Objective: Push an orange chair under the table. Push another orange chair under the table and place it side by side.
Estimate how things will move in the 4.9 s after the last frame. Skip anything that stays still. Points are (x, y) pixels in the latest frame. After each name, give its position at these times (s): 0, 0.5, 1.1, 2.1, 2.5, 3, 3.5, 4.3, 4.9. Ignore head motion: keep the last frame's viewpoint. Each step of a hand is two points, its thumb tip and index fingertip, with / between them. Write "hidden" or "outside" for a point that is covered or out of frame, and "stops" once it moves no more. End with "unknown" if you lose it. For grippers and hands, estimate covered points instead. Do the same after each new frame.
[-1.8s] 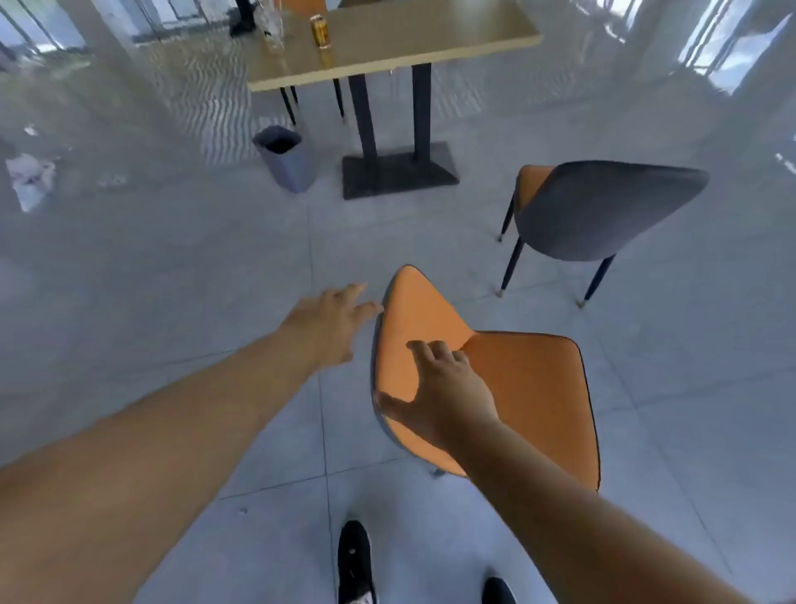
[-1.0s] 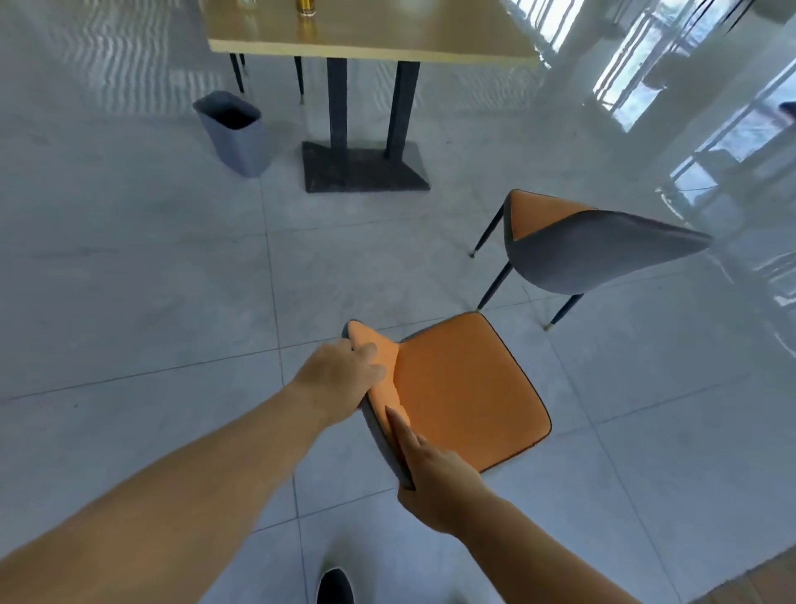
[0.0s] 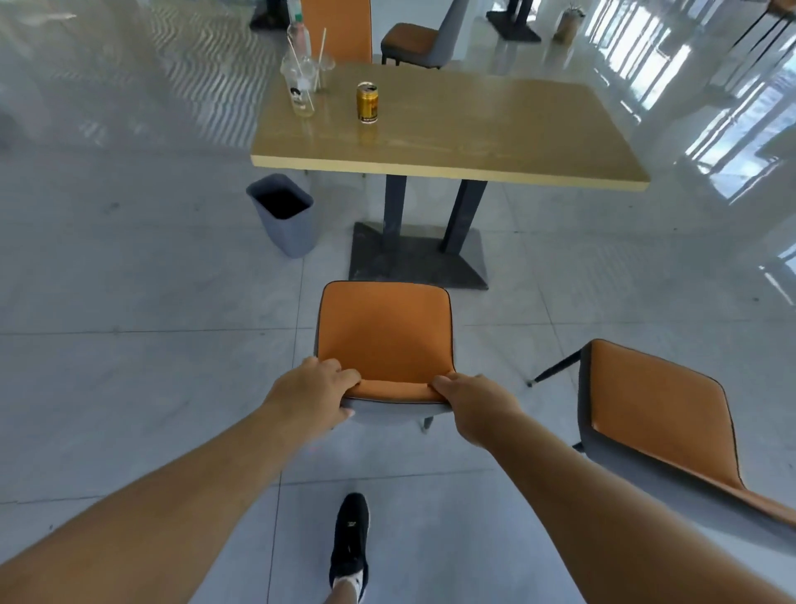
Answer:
orange chair with gray back: (386, 351) (384, 260) (380, 262) (380, 262) (380, 262) (380, 262) (380, 262) (405, 240) (463, 188)
orange chair with gray back: (665, 430) (665, 430) (665, 430) (642, 449) (591, 387) (522, 306) (522, 277) (530, 271) (529, 246)
left hand: (355, 407)/(356, 380) (364, 263)/(361, 248) (459, 259)/(450, 231) outside (698, 425)/(695, 415) (589, 308)/(589, 295) (575, 266)/(576, 252) (427, 268)/(432, 252) (517, 186)/(480, 189)
right hand: (455, 404)/(436, 391) (445, 262)/(428, 258) (508, 278)/(517, 238) outside (770, 463)/(746, 432) (654, 311)/(639, 299) (638, 267)/(625, 259) (551, 262)/(548, 265) (552, 204)/(554, 199)

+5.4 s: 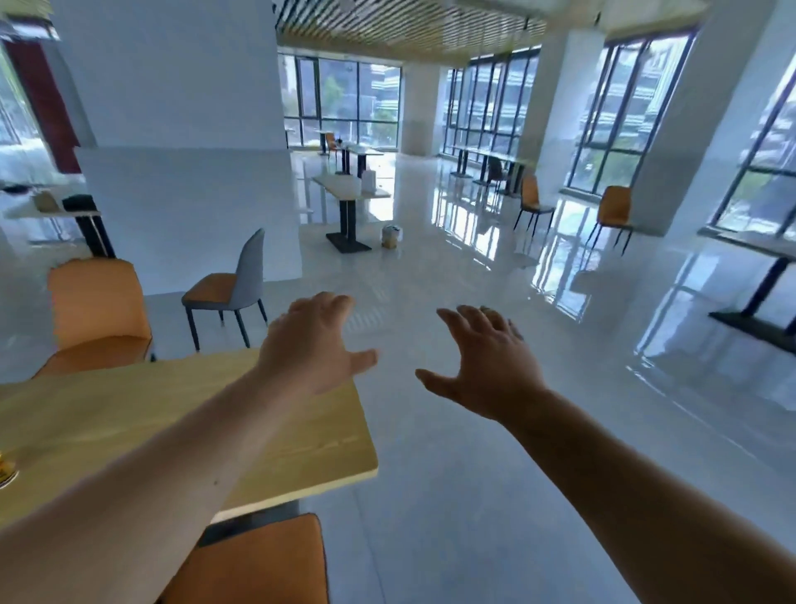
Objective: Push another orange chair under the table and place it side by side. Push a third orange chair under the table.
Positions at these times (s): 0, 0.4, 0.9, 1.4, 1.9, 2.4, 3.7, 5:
orange chair with gray back: (229, 286) (229, 286) (229, 286) (229, 286) (229, 286) (229, 286) (260, 328) (263, 366)
left hand: (380, 350)/(351, 296) (469, 280)/(446, 245) (460, 216)/(447, 206) (399, 198)/(386, 183) (310, 201)/(293, 192) (273, 220)/(257, 217) (281, 259)/(279, 260) (265, 288)/(265, 291)
right hand: (419, 372)/(443, 306) (502, 281)/(514, 243) (484, 215)/(490, 209) (415, 193)/(411, 180) (327, 193)/(320, 187) (277, 206)/(266, 201) (260, 256)/(261, 261) (229, 286)/(236, 289)

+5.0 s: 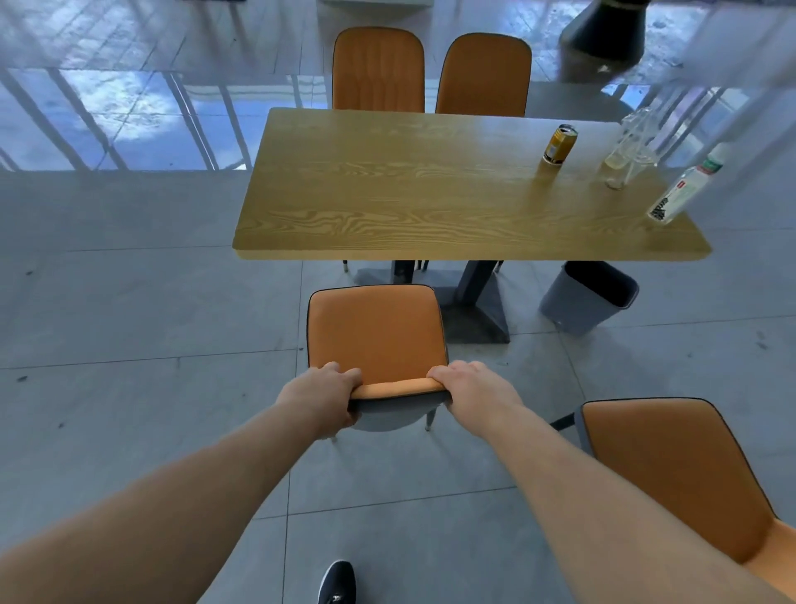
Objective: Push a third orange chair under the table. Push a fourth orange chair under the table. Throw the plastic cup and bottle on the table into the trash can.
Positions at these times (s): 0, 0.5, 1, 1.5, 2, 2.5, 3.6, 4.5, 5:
orange chair with gray back: (378, 352) (383, 362) (383, 362) (383, 362) (383, 362) (385, 362) (440, 332) stops
orange chair with gray back: (690, 486) (690, 486) (715, 518) (621, 412) (572, 344) (586, 349) (636, 323) stops
left hand: (357, 411)/(355, 390) outside outside (754, 504)/(757, 489) (652, 388)/(661, 375) (482, 397)/(474, 385) (780, 219)/(700, 178) outside/(766, 84) (742, 137)/(690, 144)
right hand: (450, 392)/(430, 383) outside outside outside/(769, 477) (714, 389)/(682, 375) (627, 402)/(631, 382) outside outside (729, 105)/(694, 79)

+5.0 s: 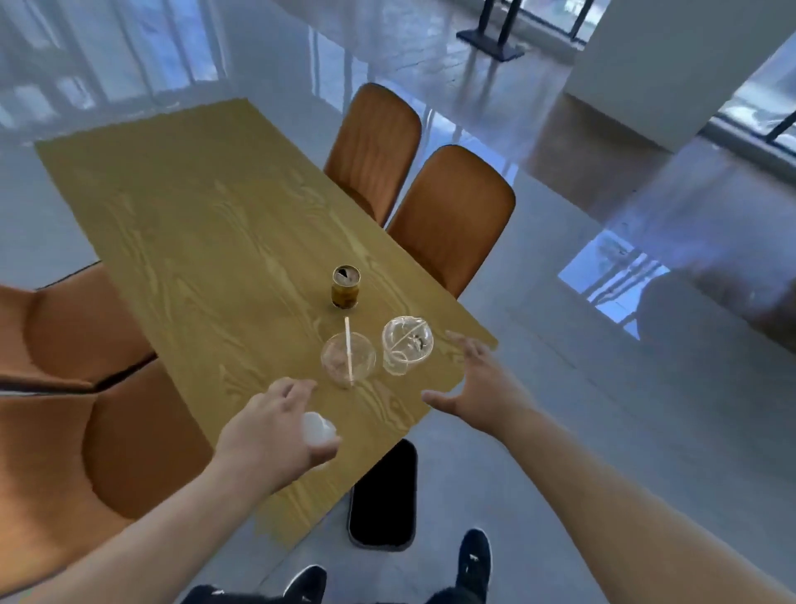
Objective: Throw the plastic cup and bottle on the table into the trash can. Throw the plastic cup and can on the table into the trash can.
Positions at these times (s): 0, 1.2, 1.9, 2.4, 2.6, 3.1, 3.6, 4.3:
clear plastic bottle with white cap: (316, 432) (424, 535) hidden hidden hidden (443, 536) hidden hidden
clear plastic cup with logo and domed lid: (405, 344) (438, 455) hidden hidden hidden hidden hidden hidden
clear plastic cup with flat lid and straw: (348, 360) (348, 360) (348, 360) (348, 360) (347, 363) (391, 489) (399, 528) (406, 513)
gold drink can: (346, 286) (346, 286) (346, 286) (346, 286) (349, 295) (426, 403) (431, 454) (415, 472)
left hand: (341, 436)/(311, 382) (426, 524)/(410, 534) (437, 429)/(407, 439) (379, 343)/(318, 344) (378, 355)/(323, 352) (432, 482)/(367, 482) (431, 519)/(377, 527) (418, 499)/(371, 510)
right hand: (422, 394)/(451, 330) (456, 472)/(436, 439) (461, 397)/(450, 382) (349, 296)/(325, 253) (356, 301)/(333, 270) (436, 420)/(409, 384) (437, 465)/(414, 434) (419, 471)/(402, 441)

